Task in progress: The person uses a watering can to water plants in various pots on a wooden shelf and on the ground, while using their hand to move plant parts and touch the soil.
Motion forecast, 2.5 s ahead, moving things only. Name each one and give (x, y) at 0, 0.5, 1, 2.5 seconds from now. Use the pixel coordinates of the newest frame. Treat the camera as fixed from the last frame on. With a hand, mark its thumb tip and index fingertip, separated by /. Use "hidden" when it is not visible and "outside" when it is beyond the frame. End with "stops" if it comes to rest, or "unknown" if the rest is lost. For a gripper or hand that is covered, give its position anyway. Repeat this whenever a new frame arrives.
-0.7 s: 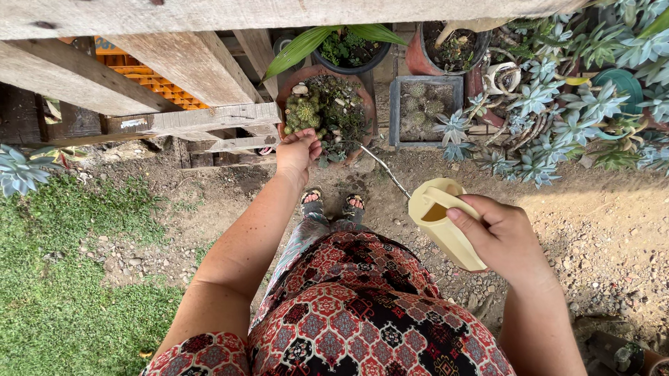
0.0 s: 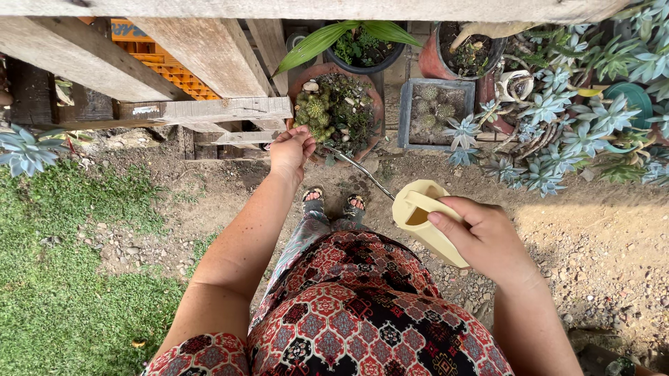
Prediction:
cream plastic watering can: (433, 221) (449, 229) (463, 237) (458, 208)
right hand: (433, 220)/(431, 208) (453, 226)/(452, 212) (472, 228)/(473, 215) (477, 177)/(477, 169)

